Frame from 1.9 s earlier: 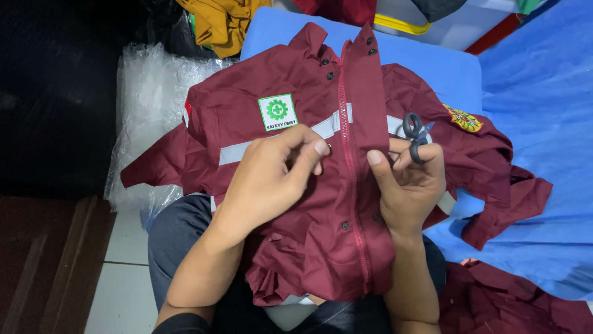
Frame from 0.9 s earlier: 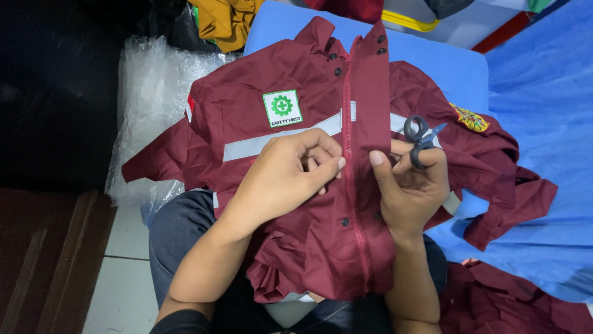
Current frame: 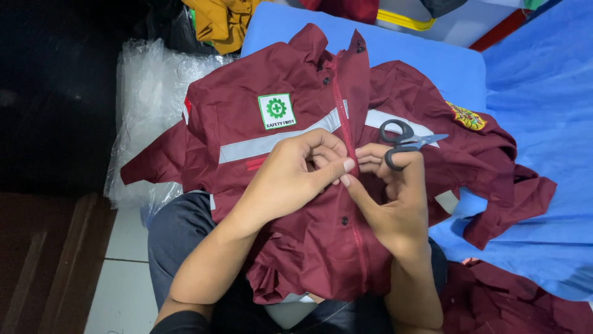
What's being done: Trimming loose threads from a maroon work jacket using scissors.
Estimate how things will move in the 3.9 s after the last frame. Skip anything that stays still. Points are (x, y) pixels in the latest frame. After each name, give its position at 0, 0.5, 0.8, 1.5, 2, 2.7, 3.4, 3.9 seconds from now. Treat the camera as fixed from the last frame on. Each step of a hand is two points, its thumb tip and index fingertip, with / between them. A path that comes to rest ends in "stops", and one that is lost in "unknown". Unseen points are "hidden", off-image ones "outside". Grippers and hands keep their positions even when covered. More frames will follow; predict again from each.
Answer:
black-handled scissors: (409, 143) (405, 140) (401, 139) (400, 139) (402, 130) (403, 137) (402, 133) (406, 131)
left hand: (342, 165)/(347, 159) (343, 164)/(351, 158) (347, 158)/(350, 157) (344, 157)/(344, 159) (350, 156)/(353, 160) (354, 163)/(357, 168) stops
right hand: (341, 174)/(378, 171) (346, 169)/(379, 170) (351, 165)/(379, 169) (360, 157)/(383, 172) (361, 159)/(388, 163) (364, 165)/(389, 168) (366, 162)/(393, 165) (368, 158)/(397, 165)

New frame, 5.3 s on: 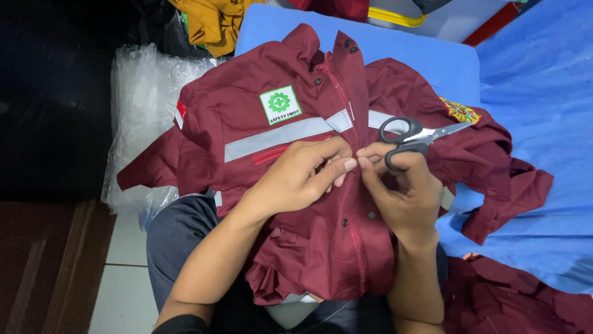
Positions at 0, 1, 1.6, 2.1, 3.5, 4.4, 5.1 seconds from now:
black-handled scissors: (419, 139) (418, 137) (414, 129) (414, 127) (403, 133) (384, 142) (390, 171)
left hand: (349, 161)/(351, 172) (347, 163)/(351, 170) (348, 162)/(352, 169) (350, 162)/(351, 168) (343, 167)/(349, 138) (344, 154)/(344, 123) (344, 151)/(356, 129)
right hand: (357, 156)/(373, 168) (357, 158)/(378, 166) (362, 149)/(381, 158) (369, 146)/(388, 155) (353, 150)/(369, 159) (379, 161)/(395, 174) (394, 196)/(416, 192)

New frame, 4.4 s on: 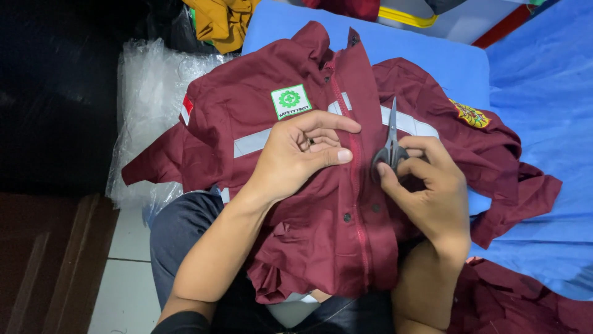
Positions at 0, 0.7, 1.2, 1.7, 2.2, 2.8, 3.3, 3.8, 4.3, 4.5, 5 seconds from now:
black-handled scissors: (391, 144) (396, 173) (395, 174) (393, 173) (395, 175) (395, 177) (392, 175) (406, 168) (393, 173) (391, 173) (392, 177)
left hand: (351, 155)/(352, 124) (351, 152)/(364, 130) (351, 152)/(364, 133) (349, 153)/(365, 135) (346, 156)/(368, 141) (345, 156)/(368, 139) (344, 156)/(370, 132) (342, 159)/(368, 136) (348, 151)/(366, 136) (345, 154)/(367, 137) (347, 157)/(370, 142)
right hand: (386, 163)/(401, 176) (400, 198)/(423, 195) (401, 196)/(423, 190) (399, 195)/(419, 183) (402, 193)/(418, 186) (403, 201)/(421, 197) (400, 195)/(417, 192) (412, 185)/(429, 186) (403, 196)/(417, 187) (403, 192)/(413, 176) (405, 199)/(413, 190)

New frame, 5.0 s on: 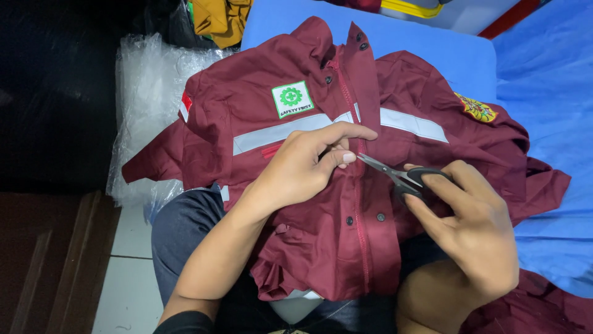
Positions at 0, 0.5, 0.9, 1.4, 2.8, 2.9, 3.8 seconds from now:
maroon work jacket: (350, 161) (351, 162) (350, 162) (350, 163) (356, 172) stops
black-handled scissors: (397, 174) (400, 175) (398, 174) (457, 152) (420, 118) (423, 119) (408, 143)
left hand: (350, 154)/(374, 138) (349, 155)/(374, 139) (347, 155)/(373, 137) (357, 164)/(361, 150) (371, 193)/(365, 196) (367, 193)/(364, 195) (323, 126)/(326, 151)
right hand: (410, 196)/(418, 187) (413, 189)/(417, 191) (411, 192)/(414, 181) (432, 159)/(432, 152) (377, 153)/(405, 143) (385, 147)/(416, 143) (389, 176)/(415, 193)

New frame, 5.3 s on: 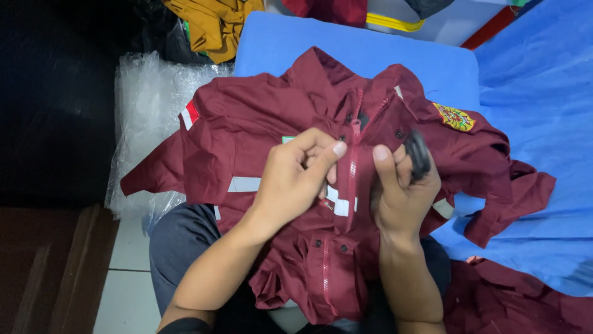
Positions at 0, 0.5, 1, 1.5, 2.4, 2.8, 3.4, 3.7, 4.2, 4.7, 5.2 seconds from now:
black-handled scissors: (416, 153) (405, 133) (399, 131) (391, 138) (399, 129) (387, 144) (383, 144) (378, 142) stops
left hand: (341, 146)/(341, 160) (332, 146)/(325, 149) (347, 154)/(345, 120) (334, 150)/(346, 136) (337, 152)/(332, 150) (326, 141)/(315, 122) (329, 155)/(336, 140) (323, 151)/(328, 147) (321, 162)/(319, 168) (324, 151)/(324, 149) (319, 151)/(319, 154)
right hand: (379, 149)/(405, 185) (373, 147)/(403, 176) (353, 154)/(381, 172) (366, 150)/(398, 170) (377, 151)/(401, 162) (348, 168)/(386, 174) (355, 153)/(380, 171) (352, 156)/(375, 172) (352, 153)/(374, 171) (351, 155)/(374, 171) (352, 159)/(370, 164)

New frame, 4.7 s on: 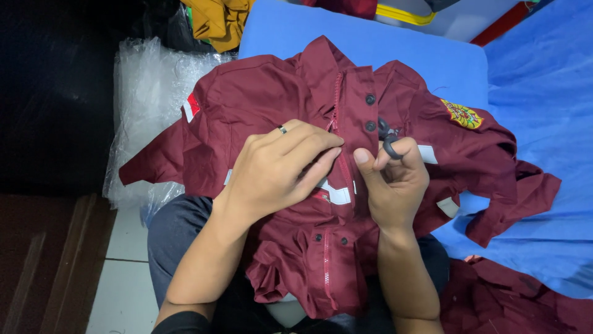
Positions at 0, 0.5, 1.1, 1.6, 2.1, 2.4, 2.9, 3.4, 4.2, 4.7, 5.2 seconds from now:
maroon work jacket: (341, 174) (339, 173) (337, 172) (333, 172) (337, 172) (337, 172) (335, 173) (340, 175) (342, 170) (343, 165) (338, 157)
black-handled scissors: (388, 137) (387, 134) (407, 152) (350, 190) (346, 186) (345, 186) (413, 174) (464, 128) (382, 142) (389, 127) (385, 117)
left hand: (335, 146)/(335, 144) (328, 146)/(328, 149) (329, 145)/(331, 146) (323, 144)/(327, 143) (326, 143)/(329, 142) (326, 144)/(329, 142) (318, 131)/(317, 136) (213, 101)/(224, 60) (333, 150)/(323, 164) (347, 193)/(333, 192) (331, 144)/(337, 151)
right hand: (360, 151)/(382, 169) (361, 155)/(379, 161) (410, 175)/(421, 162) (359, 208)/(351, 244) (342, 200)/(339, 235) (336, 203)/(340, 234) (405, 208)/(386, 218) (441, 162)/(407, 130) (365, 181)/(372, 175) (378, 152)/(393, 154) (368, 163)/(383, 149)

